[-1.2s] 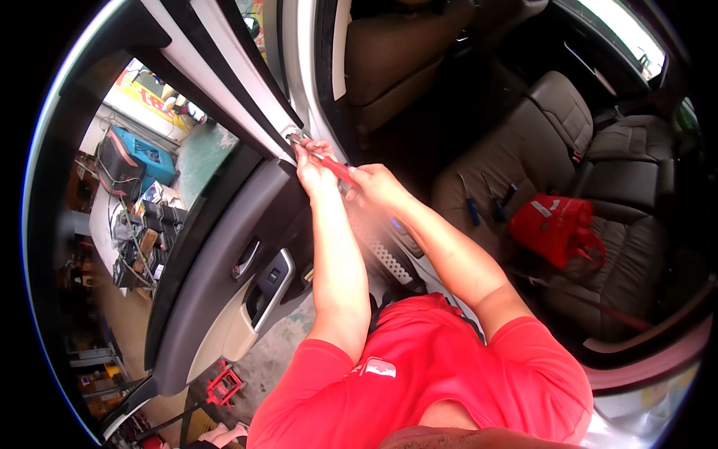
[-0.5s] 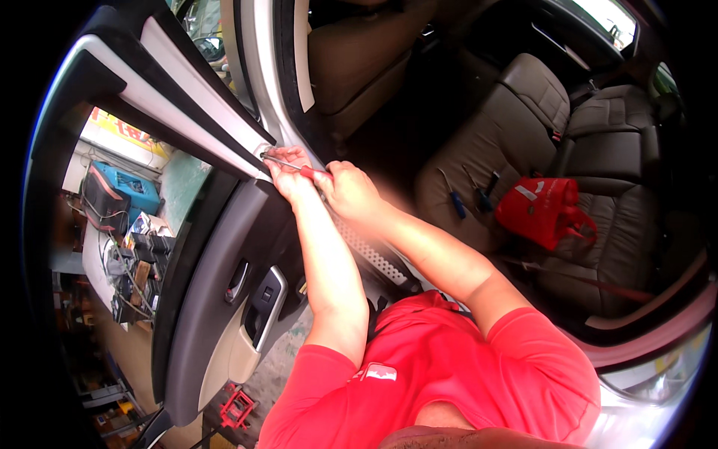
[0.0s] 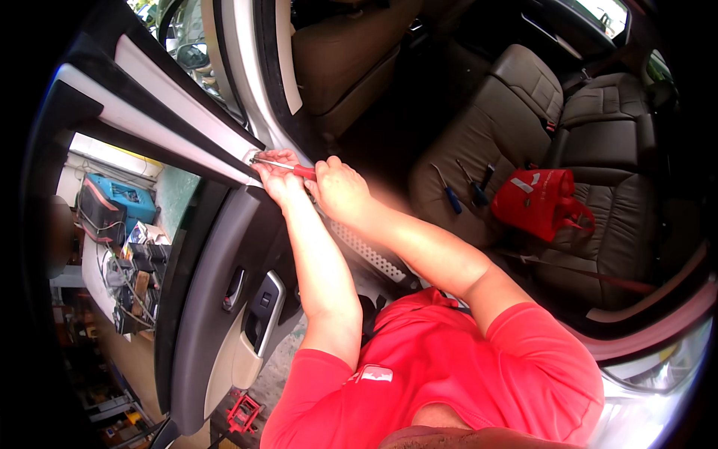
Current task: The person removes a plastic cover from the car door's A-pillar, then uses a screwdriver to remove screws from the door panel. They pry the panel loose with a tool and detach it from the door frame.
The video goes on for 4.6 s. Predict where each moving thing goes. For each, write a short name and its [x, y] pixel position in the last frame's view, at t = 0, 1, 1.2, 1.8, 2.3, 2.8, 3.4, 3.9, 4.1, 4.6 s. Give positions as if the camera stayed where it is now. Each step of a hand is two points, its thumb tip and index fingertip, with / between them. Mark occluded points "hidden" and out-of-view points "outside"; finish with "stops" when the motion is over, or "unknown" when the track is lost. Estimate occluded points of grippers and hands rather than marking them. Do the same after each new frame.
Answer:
red-handled screwdriver: [296, 169] [386, 229] [390, 230] [475, 197] [465, 199] [405, 293] [396, 361] outside hidden outside
white rear car door: [204, 281] [204, 281] [204, 281] [204, 281] [204, 281] [192, 298] [194, 352] outside outside outside
left hand: [248, 166]/[259, 155] [379, 236]/[386, 239] [381, 240]/[389, 241] [314, 335]/[314, 336] [294, 342]/[296, 342] [198, 435]/[202, 427] [166, 447]/[160, 430] outside outside outside
right hand: [312, 184]/[324, 175] [379, 239]/[383, 236] [386, 238]/[391, 236] [473, 202]/[478, 201] [453, 204]/[459, 206] [395, 303]/[401, 303] [384, 372]/[390, 369] outside unknown

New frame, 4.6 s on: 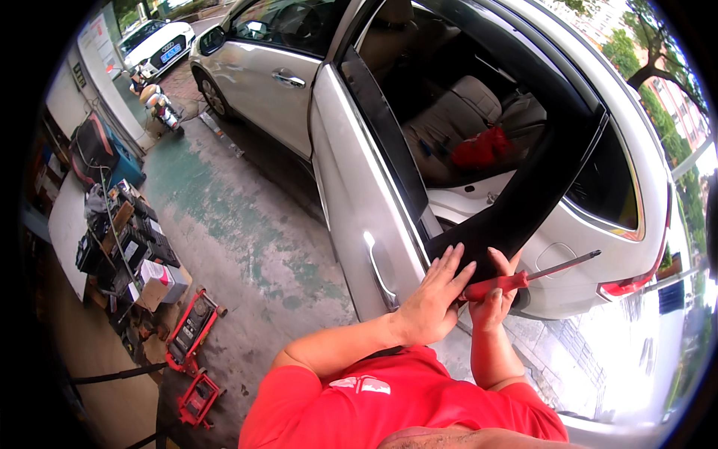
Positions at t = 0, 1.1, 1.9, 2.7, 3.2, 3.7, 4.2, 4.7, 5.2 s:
red-handled screwdriver: [518, 281] [289, 260] [249, 218] [270, 85] [294, 86] [316, 82] [308, 81] [279, 89] [291, 70]
white rear car door: [398, 196] [399, 217] [396, 182] [385, 163] [380, 177] [375, 177] [376, 178] [389, 190] [374, 181]
left hand: [452, 303]/[471, 262] [301, 291]/[305, 269] [240, 241]/[246, 227] [269, 95]/[276, 91] [291, 84]/[294, 83] [312, 80]/[312, 80] [306, 79]/[311, 78] [292, 88]/[297, 92] [304, 70]/[308, 67]
right hand: [495, 292]/[492, 251] [480, 299]/[464, 272] [493, 289]/[491, 284] [538, 300]/[544, 312] [510, 359]/[521, 379] [497, 359]/[508, 386] [500, 359]/[512, 382] [512, 371]/[517, 389] [459, 389]/[468, 406]

